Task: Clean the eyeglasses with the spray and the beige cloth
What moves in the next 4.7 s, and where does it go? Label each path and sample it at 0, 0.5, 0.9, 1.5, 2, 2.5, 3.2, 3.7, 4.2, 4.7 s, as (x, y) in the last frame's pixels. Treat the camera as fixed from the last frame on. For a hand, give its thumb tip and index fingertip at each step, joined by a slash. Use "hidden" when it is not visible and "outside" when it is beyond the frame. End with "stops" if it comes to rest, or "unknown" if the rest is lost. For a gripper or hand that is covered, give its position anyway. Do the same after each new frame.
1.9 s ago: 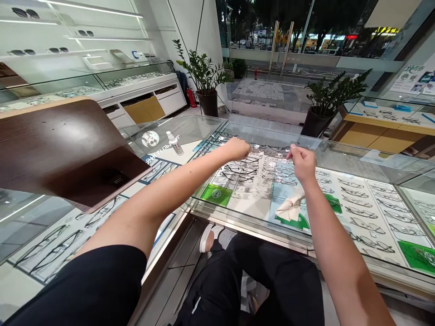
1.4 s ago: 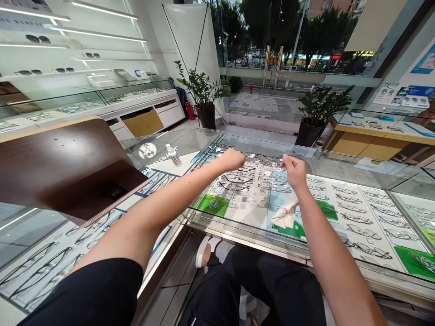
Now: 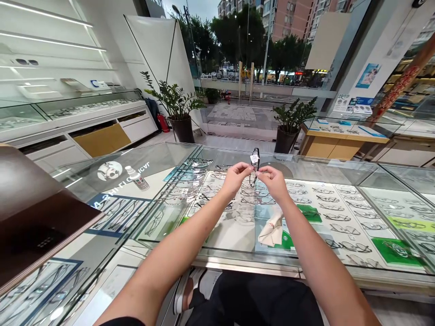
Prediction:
thin black-framed eyeglasses with white tag: (256, 167) (256, 167) (260, 163) (264, 163) (259, 162) (257, 168) (263, 168) (280, 164) (283, 164) (285, 156)
small spray bottle with white top: (137, 178) (137, 178) (137, 178) (137, 178) (137, 178) (137, 178) (137, 178) (137, 178) (134, 179) (159, 158)
left hand: (255, 168)/(252, 170) (256, 168)/(253, 171) (253, 168)/(251, 172) (255, 169)/(253, 173) (253, 167)/(252, 170) (241, 158)/(240, 160) (258, 171)/(258, 171) (220, 152)/(215, 141) (146, 176)/(124, 175) (171, 155)/(167, 156)
right hand: (256, 172)/(258, 175) (259, 170)/(260, 173) (279, 163)/(277, 163) (263, 168)/(265, 172) (265, 168)/(267, 175) (272, 165)/(275, 169) (255, 175)/(253, 167) (267, 170)/(265, 167) (269, 170)/(268, 168) (269, 165)/(266, 160)

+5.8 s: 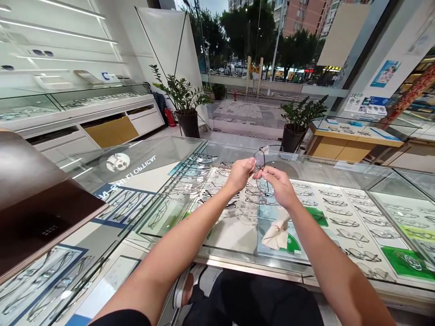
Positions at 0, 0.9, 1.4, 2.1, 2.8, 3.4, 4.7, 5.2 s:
thin black-framed eyeglasses with white tag: (262, 168) (278, 159) (281, 160) (281, 160) (297, 155) (289, 157) (262, 167) (262, 169)
small spray bottle with white top: (250, 167) (239, 156) (211, 152) (215, 158) stops
beige cleaning cloth: (277, 233) (277, 233) (277, 233) (277, 233) (281, 227) (260, 171) (258, 162) (258, 162)
left hand: (254, 157)/(252, 175) (248, 153)/(246, 160) (217, 153)/(215, 151) (219, 160)/(212, 153) (292, 223)/(277, 219) (253, 155)/(252, 159) (262, 160)/(263, 169) (265, 164)/(262, 167)
right hand: (262, 171)/(260, 181) (280, 161)/(275, 165) (283, 161)/(279, 164) (283, 160)/(279, 163) (297, 152)/(291, 157) (289, 157)/(284, 160) (265, 171)/(261, 178) (260, 174)/(257, 180)

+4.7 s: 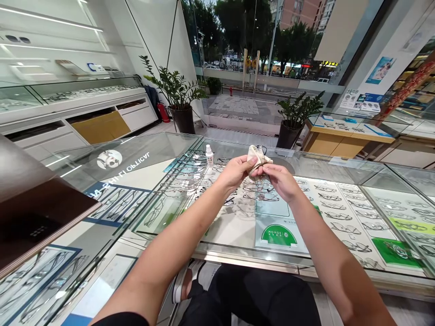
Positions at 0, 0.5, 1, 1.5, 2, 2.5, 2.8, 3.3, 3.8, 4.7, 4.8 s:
thin black-framed eyeglasses with white tag: (260, 164) (260, 165) (258, 163) (258, 166) (256, 167) (273, 152) (277, 151) (273, 153) (276, 153) (271, 156) (271, 156)
beige cleaning cloth: (256, 158) (256, 158) (257, 158) (254, 160) (253, 162) (258, 167) (263, 171) (267, 175) (269, 174) (260, 177) (260, 177)
left hand: (260, 157)/(261, 166) (263, 161)/(260, 163) (260, 157)/(258, 161) (255, 151)/(256, 163) (255, 151)/(255, 163) (259, 154)/(258, 157) (264, 161)/(261, 165) (269, 165)/(269, 174) (275, 172)/(273, 171) (266, 161)/(266, 172) (265, 160)/(265, 172)
right hand: (263, 167)/(259, 174) (258, 171)/(255, 176) (262, 168)/(256, 172) (260, 169)/(254, 175) (254, 173)/(250, 180) (282, 156)/(276, 160) (282, 156)/(276, 158) (276, 157)/(269, 158) (278, 156)/(272, 156) (267, 162)/(260, 161) (268, 162)/(261, 161)

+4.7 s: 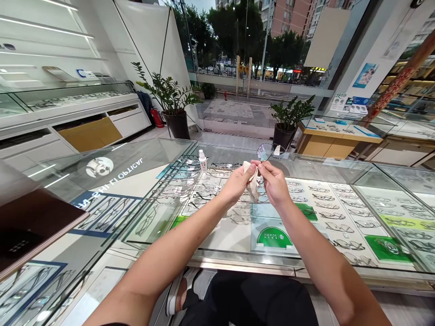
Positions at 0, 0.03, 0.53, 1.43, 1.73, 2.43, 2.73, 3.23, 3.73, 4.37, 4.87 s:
left hand: (257, 164)/(258, 175) (256, 164)/(257, 176) (255, 162)/(257, 176) (254, 163)/(258, 172) (257, 167)/(258, 172) (255, 163)/(252, 169) (259, 169)/(251, 171) (261, 172)/(260, 172) (258, 166)/(258, 172) (262, 173)/(261, 171) (256, 164)/(257, 174)
right hand: (258, 166)/(252, 165) (259, 166)/(252, 165) (262, 164)/(258, 168) (257, 166)/(253, 165) (258, 165)/(256, 164) (266, 161)/(266, 161) (261, 164)/(260, 164) (261, 164)/(262, 166) (257, 167)/(257, 168) (262, 164)/(263, 164) (260, 164)/(261, 165)

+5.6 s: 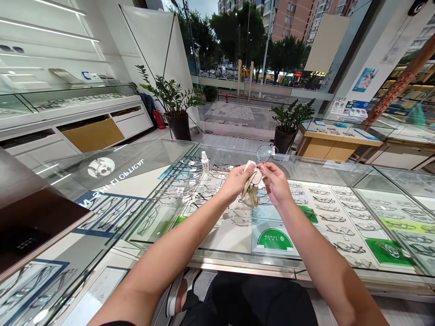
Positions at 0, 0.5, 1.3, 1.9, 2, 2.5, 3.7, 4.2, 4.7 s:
thin black-framed eyeglasses with white tag: (261, 160) (259, 161) (282, 152) (282, 154) (278, 156) (268, 171) (251, 157) stops
beige cleaning cloth: (251, 184) (248, 184) (274, 217) (274, 226) stops
left hand: (256, 164)/(258, 175) (257, 164)/(258, 175) (276, 207)/(271, 202) (264, 174)/(265, 165) (257, 164)/(261, 163) (263, 179)/(251, 144) (248, 159)/(232, 148) (249, 161)/(234, 149) (250, 162)/(234, 148)
right hand: (261, 167)/(262, 168) (258, 169)/(259, 169) (288, 153)/(290, 153) (289, 154)/(288, 153) (285, 156)/(284, 156) (274, 170)/(275, 174) (261, 167)/(272, 153) stops

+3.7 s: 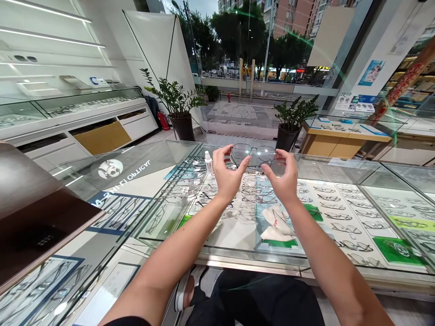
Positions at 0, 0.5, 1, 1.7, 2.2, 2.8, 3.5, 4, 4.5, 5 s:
thin black-framed eyeglasses with white tag: (254, 156) (254, 157) (255, 155) (254, 157) (254, 158) (253, 157) (258, 157) (258, 159) (262, 167) (263, 165)
left hand: (250, 157)/(235, 147) (252, 159)/(236, 147) (253, 160)/(236, 147) (251, 160)/(231, 148) (252, 161)/(232, 151) (251, 160)/(231, 149) (252, 162)/(237, 148) (253, 161)/(238, 147) (263, 172)/(257, 151) (257, 162)/(250, 159)
right hand: (263, 165)/(275, 151) (264, 165)/(276, 152) (264, 164)/(276, 153) (265, 164)/(277, 153) (265, 165)/(277, 153) (274, 158)/(278, 154) (283, 153)/(274, 157) (283, 156)/(273, 156) (268, 167)/(267, 170) (266, 164)/(265, 166)

